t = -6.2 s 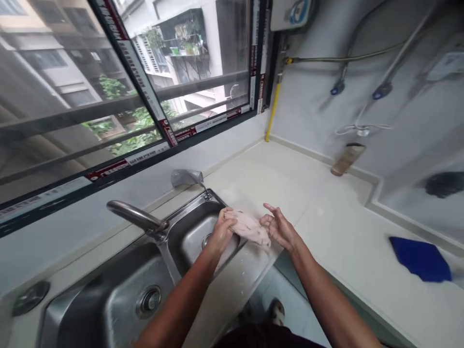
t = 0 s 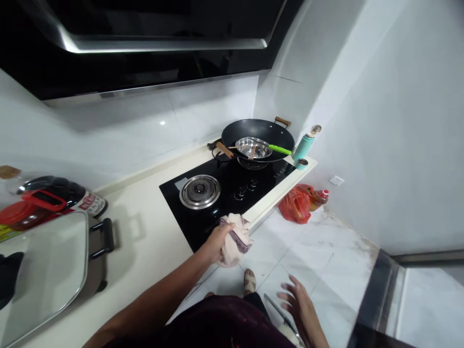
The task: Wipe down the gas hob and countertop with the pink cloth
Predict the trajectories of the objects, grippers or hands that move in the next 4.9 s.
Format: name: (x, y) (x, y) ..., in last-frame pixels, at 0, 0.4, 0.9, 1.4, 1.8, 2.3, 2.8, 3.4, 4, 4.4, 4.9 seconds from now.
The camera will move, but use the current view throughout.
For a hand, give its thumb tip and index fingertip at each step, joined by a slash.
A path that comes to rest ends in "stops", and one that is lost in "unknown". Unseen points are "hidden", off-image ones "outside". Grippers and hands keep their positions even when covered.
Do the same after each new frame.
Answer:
pink cloth: (235, 239) (253, 221) (222, 212) (221, 215) (260, 199) (249, 188) (239, 178) (231, 176) (234, 214) (248, 209) (247, 202)
left hand: (237, 226)/(239, 221) (252, 227)/(249, 223) (189, 249)/(181, 245) (167, 257)/(162, 255) (167, 257)/(161, 255) (166, 258)/(159, 256) (166, 255)/(158, 256) (166, 258)/(159, 257) (167, 257)/(159, 256) (182, 258)/(177, 254) (263, 213)/(257, 198)
right hand: (294, 283)/(285, 277) (263, 220)/(260, 221) (222, 224)/(222, 211) (217, 227)/(216, 218) (262, 202)/(259, 198) unknown

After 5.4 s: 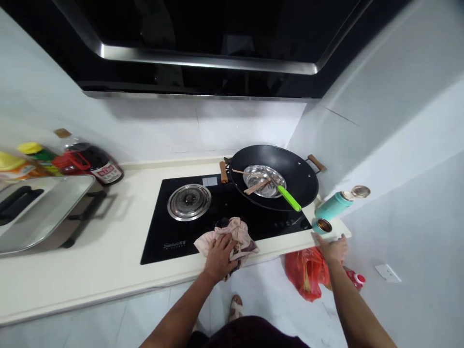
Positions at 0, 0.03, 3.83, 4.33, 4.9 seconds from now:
pink cloth: (228, 241) (228, 240) (190, 244) (193, 250) (195, 247)
left hand: (236, 260)/(237, 242) (236, 260)/(237, 242) (192, 259)/(191, 249) (194, 263)/(193, 252) (197, 249)/(196, 245)

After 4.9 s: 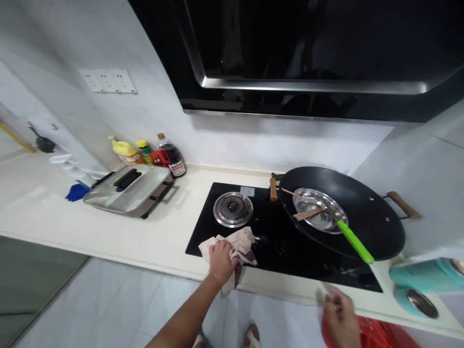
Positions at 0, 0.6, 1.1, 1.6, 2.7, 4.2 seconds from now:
pink cloth: (231, 253) (228, 251) (248, 230) (251, 203) (210, 194) (173, 214)
left hand: (233, 256)/(233, 251) (157, 257)/(155, 249) (146, 239)/(145, 235) (145, 242)/(144, 239) (143, 243)/(143, 241) (144, 248)/(144, 243)
right hand: (326, 296)/(329, 290) (223, 249)/(234, 234) (252, 216)/(262, 209) (246, 193)/(254, 186) (214, 179)/(219, 178) (159, 219)/(160, 212)

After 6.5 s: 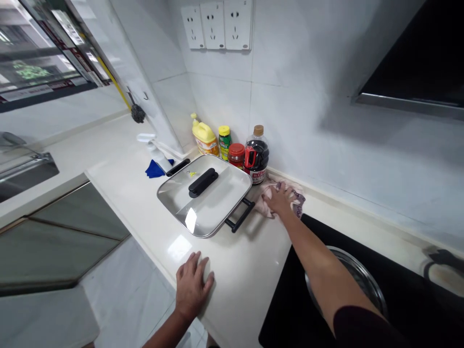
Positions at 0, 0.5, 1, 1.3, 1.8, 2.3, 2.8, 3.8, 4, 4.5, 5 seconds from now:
pink cloth: (279, 198) (233, 280) (291, 201) (372, 236) (311, 220) (324, 224) (387, 273) (264, 296) (266, 319) (283, 248) (293, 229)
left hand: (207, 272)/(206, 259) (203, 272)/(201, 257) (203, 270)/(203, 260) (204, 267)/(204, 258) (206, 265)/(204, 257) (206, 264)/(204, 256) (210, 261)/(206, 254) (210, 264)/(208, 253) (200, 256)/(198, 246) (197, 258)/(198, 250) (197, 258)/(198, 250)
right hand: (265, 194)/(271, 187) (212, 297)/(210, 273) (292, 202)/(292, 196) (371, 230)/(374, 228) (309, 217)/(309, 213) (326, 229)/(326, 222) (396, 291)/(384, 272) (251, 295)/(259, 291) (275, 312)/(289, 297) (280, 234)/(289, 225) (292, 221)/(306, 215)

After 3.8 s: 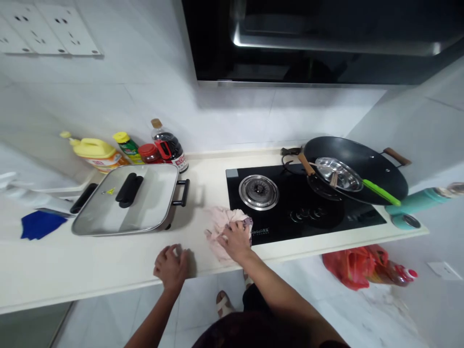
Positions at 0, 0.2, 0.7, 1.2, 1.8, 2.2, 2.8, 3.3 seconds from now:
pink cloth: (228, 231) (234, 240) (226, 200) (226, 186) (270, 226) (270, 227) (270, 176) (230, 203)
left hand: (181, 249)/(175, 247) (168, 253)/(163, 249) (167, 256)/(165, 253) (167, 256)/(164, 253) (168, 253)/(164, 250) (168, 253)/(164, 251) (167, 255)/(164, 253) (168, 257)/(165, 253)
right hand: (219, 238)/(224, 233) (237, 232)/(239, 219) (219, 194)/(222, 185) (222, 181)/(228, 174) (272, 215)/(270, 209) (274, 212)/(286, 205) (256, 172)/(252, 171) (225, 217)/(218, 220)

